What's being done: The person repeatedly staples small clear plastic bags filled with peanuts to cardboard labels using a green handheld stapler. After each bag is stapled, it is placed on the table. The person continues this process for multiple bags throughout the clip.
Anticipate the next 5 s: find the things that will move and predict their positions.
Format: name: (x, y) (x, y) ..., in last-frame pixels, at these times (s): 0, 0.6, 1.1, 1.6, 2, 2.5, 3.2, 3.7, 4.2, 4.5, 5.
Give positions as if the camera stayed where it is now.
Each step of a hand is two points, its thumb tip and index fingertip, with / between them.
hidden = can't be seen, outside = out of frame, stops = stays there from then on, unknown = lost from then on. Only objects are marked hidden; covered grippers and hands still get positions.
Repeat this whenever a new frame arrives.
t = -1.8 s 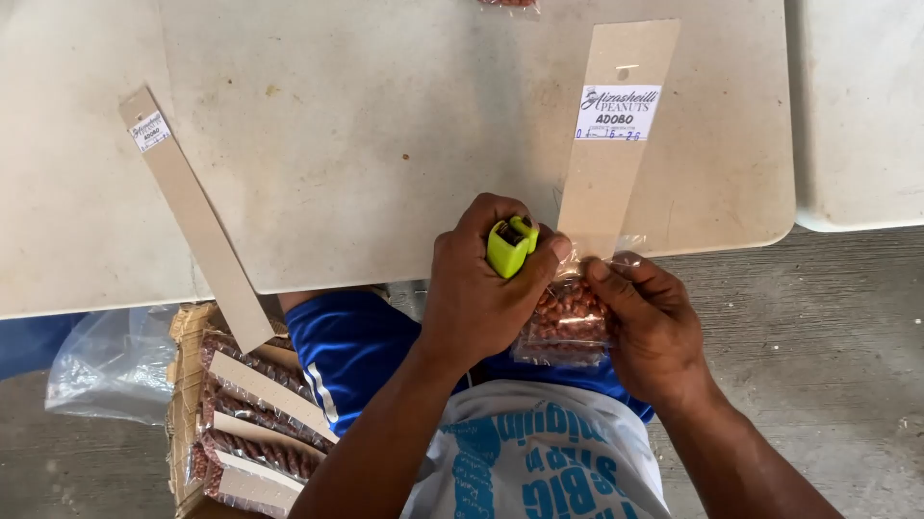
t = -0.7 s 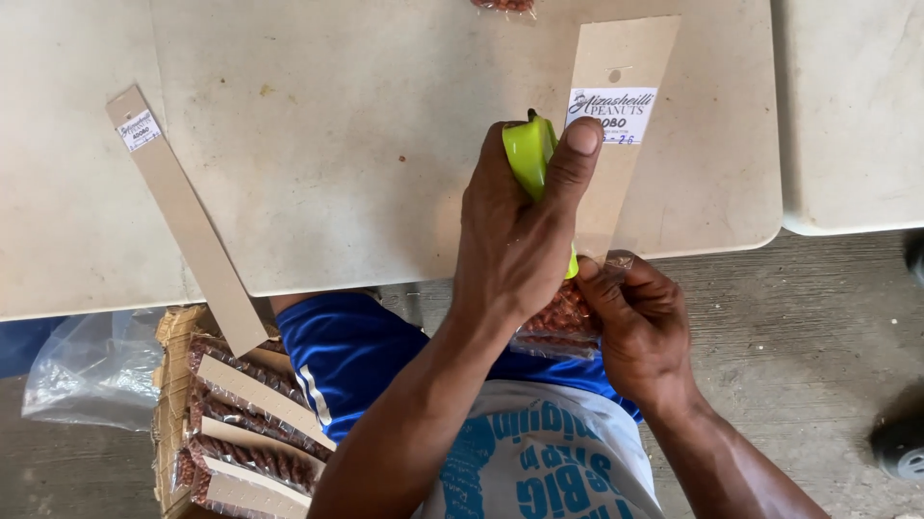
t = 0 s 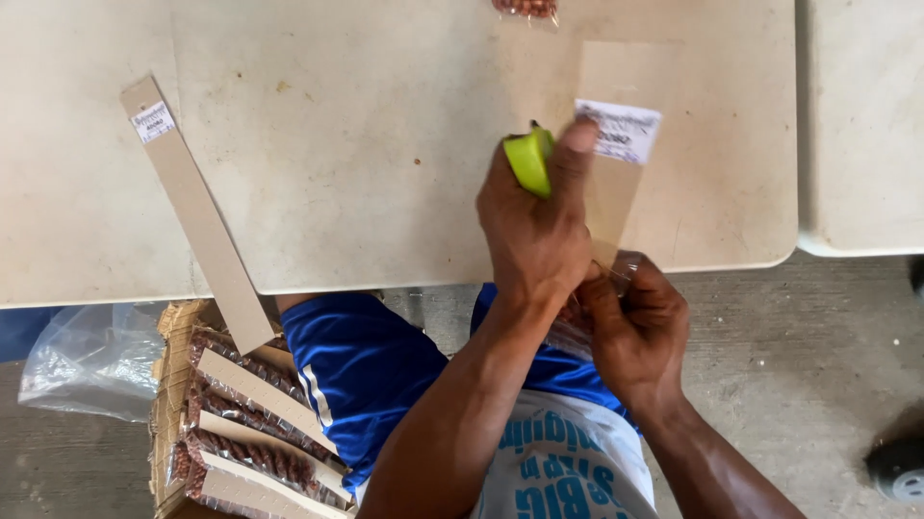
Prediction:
green handheld stapler: (530, 163) outside outside (600, 237) (504, 243) (513, 242) (427, 257) (561, 161) (549, 147) (564, 115) outside
labeled cardboard strip with many peanut bags: (612, 173) (705, 187) (677, 192) (643, 172) (620, 191) (618, 191) (622, 189) (636, 192) (626, 198) (652, 167) (651, 180)
small clear bag of peanuts: (572, 314) (616, 298) (603, 303) hidden hidden hidden hidden hidden hidden hidden hidden
small clear bag of peanuts: (525, 7) (525, 7) (528, 7) (547, 149) (567, 300) (567, 300) (561, 292) (559, 311) (561, 312) (563, 260) (572, 267)
left hand: (586, 135)/(570, 168) outside outside (612, 255)/(582, 226) (569, 233)/(550, 229) (578, 251)/(536, 225) (433, 198)/(440, 219) (629, 149)/(574, 155) (608, 123)/(574, 159) (615, 63)/(591, 101) outside
right hand: (584, 270)/(579, 275) (662, 257)/(677, 294) (645, 262)/(658, 306) (608, 270)/(593, 251) (600, 272)/(575, 280) (585, 269)/(572, 272) (587, 250)/(589, 283) (583, 266)/(582, 298) (587, 263)/(571, 273) (606, 234)/(603, 259) (611, 241)/(611, 252)

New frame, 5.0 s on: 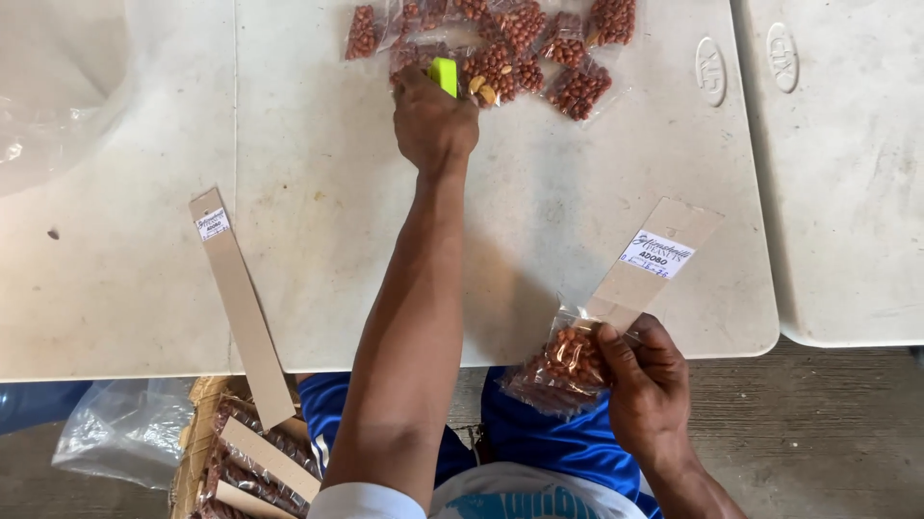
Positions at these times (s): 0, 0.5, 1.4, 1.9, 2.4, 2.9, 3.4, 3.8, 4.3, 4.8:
green handheld stapler: (443, 76) (389, 154) (527, 308) (524, 305) (507, 299) (466, 274) (475, 285) (437, 298) (390, 412) (483, 376)
labeled cardboard strip with many peanut bags: (638, 280) (640, 294) (586, 299) (588, 298) (587, 297) (572, 307) (562, 311) (541, 334) (628, 230) (639, 229)
clear bag of peanuts with garlic chips: (488, 75) (429, 168) (551, 377) (550, 377) (550, 377) (532, 392) (527, 408) (501, 445) (651, 217) (660, 219)
left hand: (474, 99)/(421, 76) (422, 159)/(401, 131) (568, 332)/(533, 288) (564, 330)/(527, 286) (557, 329)/(531, 293) (493, 247)/(491, 248) (514, 267)/(503, 274) (503, 299)/(475, 296) (415, 423)/(423, 375) (511, 392)/(505, 309)
right hand: (606, 334)/(606, 344) (607, 343)/(618, 369) (582, 344)/(570, 355) (584, 343)/(575, 353) (578, 340)/(574, 362) (554, 347)/(551, 380) (549, 353)/(540, 384) (516, 373)/(509, 409) (685, 190)/(647, 193) (699, 193)/(653, 181)

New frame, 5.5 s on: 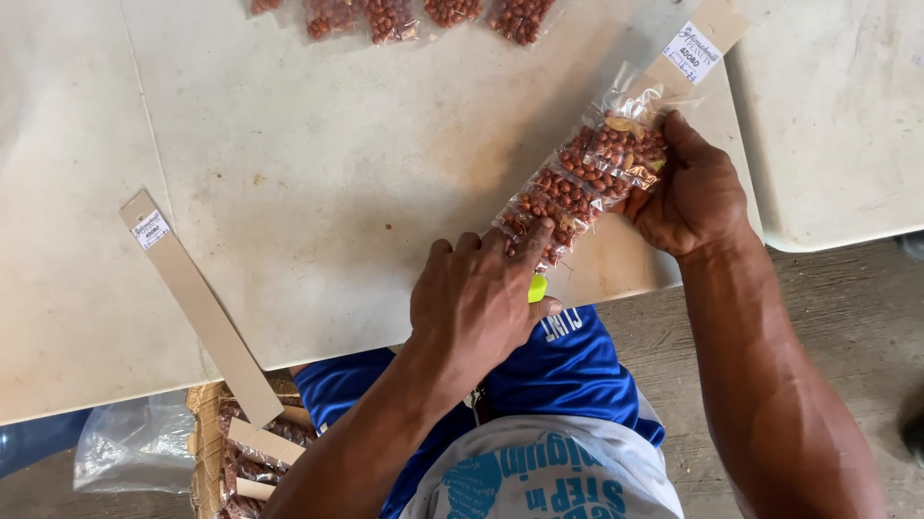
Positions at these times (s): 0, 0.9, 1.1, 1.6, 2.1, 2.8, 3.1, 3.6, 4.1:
green handheld stapler: (536, 288) (388, 4) (373, 22) (481, 182) (406, 227) (315, 318) (314, 397) (244, 337) outside
labeled cardboard strip with many peanut bags: (614, 151) (613, 159) (601, 162) (578, 159) (510, 226) (525, 207) (519, 216) (489, 294) (402, 405)
small clear bag of peanuts: hidden outside outside (543, 264) (496, 308) (509, 290) (504, 297) (480, 373) (424, 497)
left hand: (555, 311)/(540, 218) (435, 15)/outside (396, 31)/outside (528, 197)/(512, 146) (491, 227)/(416, 208) (265, 258)/(304, 264) (305, 364)/(335, 356) (262, 370)/(336, 301) outside
right hand: (665, 114)/(624, 110) (667, 113)/(633, 101) (669, 113)/(643, 114) (573, 225)/(563, 206) (529, 256)/(508, 236) (538, 236)/(540, 239) (532, 244)/(538, 249) (490, 317)/(480, 302) (420, 442)/(401, 441)

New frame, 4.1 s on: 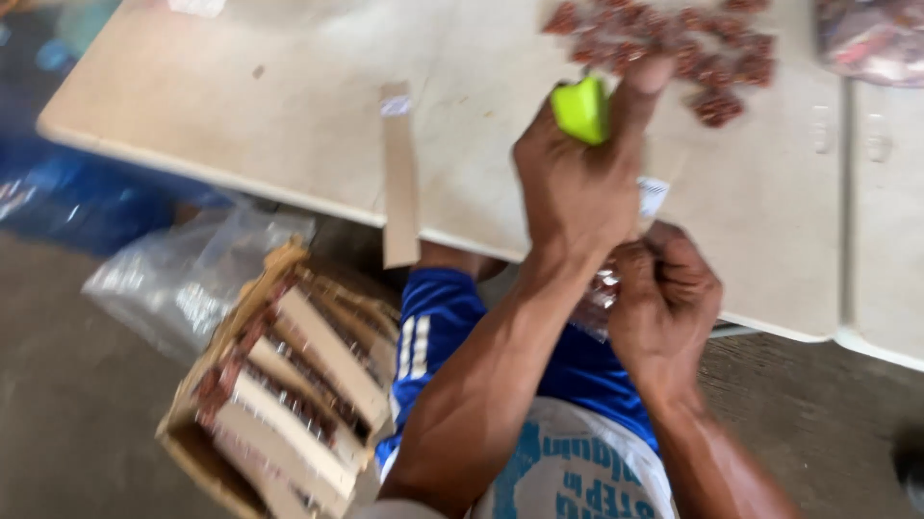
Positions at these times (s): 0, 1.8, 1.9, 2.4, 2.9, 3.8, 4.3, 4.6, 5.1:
green handheld stapler: (580, 111) hidden (370, 290) (564, 208) (599, 216) (440, 278) (427, 277) (422, 253) (441, 266)
long labeled cardboard strip: (399, 173) hidden (413, 215) (466, 163) (466, 163) (466, 163) (466, 163) (466, 163) (485, 169)
small clear bag of peanuts: (715, 105) (715, 105) (714, 108) (709, 197) (706, 206) (482, 292) (470, 300) (465, 291) (491, 297)
right hand: (633, 242)/(618, 238) (704, 136)/(733, 110) (715, 126)/(717, 114) (763, 228)/(759, 216) (716, 204)/(716, 190) (495, 289)/(487, 286) (483, 281)/(493, 285) (472, 265)/(486, 281) (505, 265)/(502, 295)

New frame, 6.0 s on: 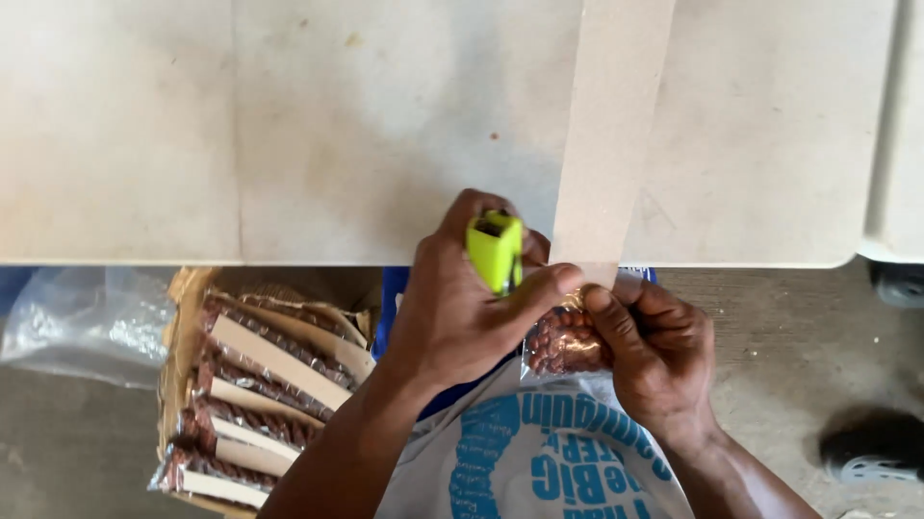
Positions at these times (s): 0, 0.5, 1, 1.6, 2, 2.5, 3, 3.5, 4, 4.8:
green handheld stapler: (495, 251) (595, 137) (673, 106) (698, 76) (724, 46) outside outside (593, 226) (543, 212) (526, 235)
long labeled cardboard strip: (609, 123) (708, 99) (746, 58) (756, 45) (773, 43) outside (830, 0) (680, 76) (659, 45) (636, 88)
small clear bag of peanuts: (566, 336) (635, 306) (648, 274) (668, 247) (685, 227) (660, 200) (660, 233) hidden hidden hidden
small clear bag of peanuts: outside outside outside outside outside outside outside (632, 257) (596, 247) (608, 268)
left hand: (574, 276)/(532, 240) (691, 84)/(622, 94) (766, 53)/(675, 142) (790, 26)/(701, 110) (820, 1)/(725, 90) outside outside (637, 237)/(621, 205) (585, 202)/(550, 183) (592, 228)/(560, 220)
right hand: (593, 298)/(584, 268) (677, 267)/(675, 283) (683, 232)/(676, 232) (704, 202)/(688, 211) (721, 183)/(707, 195) (710, 169)/(702, 183) (699, 211)/(699, 220) (649, 249)/(629, 232) (615, 232)/(613, 249) (609, 252)/(588, 247)

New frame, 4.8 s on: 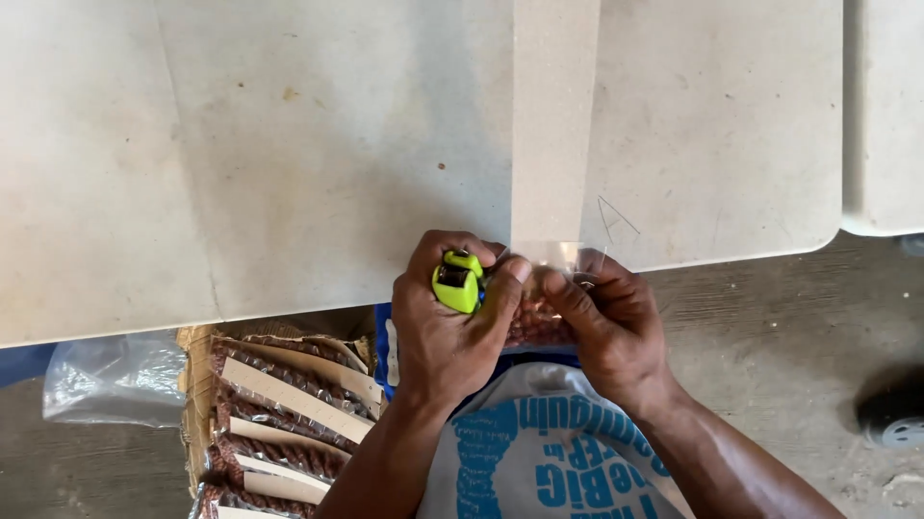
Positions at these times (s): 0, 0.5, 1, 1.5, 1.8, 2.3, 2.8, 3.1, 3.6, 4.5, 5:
green handheld stapler: (458, 281) (450, 270) (444, 394) (543, 181) (556, 159) outside outside (510, 195) (520, 250) (504, 217) (502, 195)
long labeled cardboard strip: (553, 115) (554, 109) (623, 105) (658, 96) (666, 71) outside (726, 17) (649, 33) (663, 49) (648, 61) (659, 61)
small clear bag of peanuts: (540, 306) (534, 295) (562, 284) (590, 313) (603, 301) (623, 247) (629, 250) hidden hidden hidden hidden
small clear bag of peanuts: outside outside outside outside outside outside outside (615, 202) (594, 274) (582, 271) (583, 266)
left hand: (522, 266)/(490, 261) (512, 258)/(487, 252) (459, 369)/(467, 378) (635, 180)/(572, 175) (643, 132)/(576, 181) outside outside (583, 184)/(559, 182) (573, 218)/(536, 216) (564, 202)/(523, 207) (577, 202)/(530, 188)
right hand: (550, 282)/(531, 277) (550, 265)/(541, 264) (590, 250)/(593, 253) (595, 271)/(591, 285) (604, 251)/(593, 253) (650, 209)/(647, 203) (659, 246)/(668, 213) (631, 224)/(614, 208) (591, 233)/(611, 270) (584, 223)/(595, 260) (589, 218)/(594, 252)

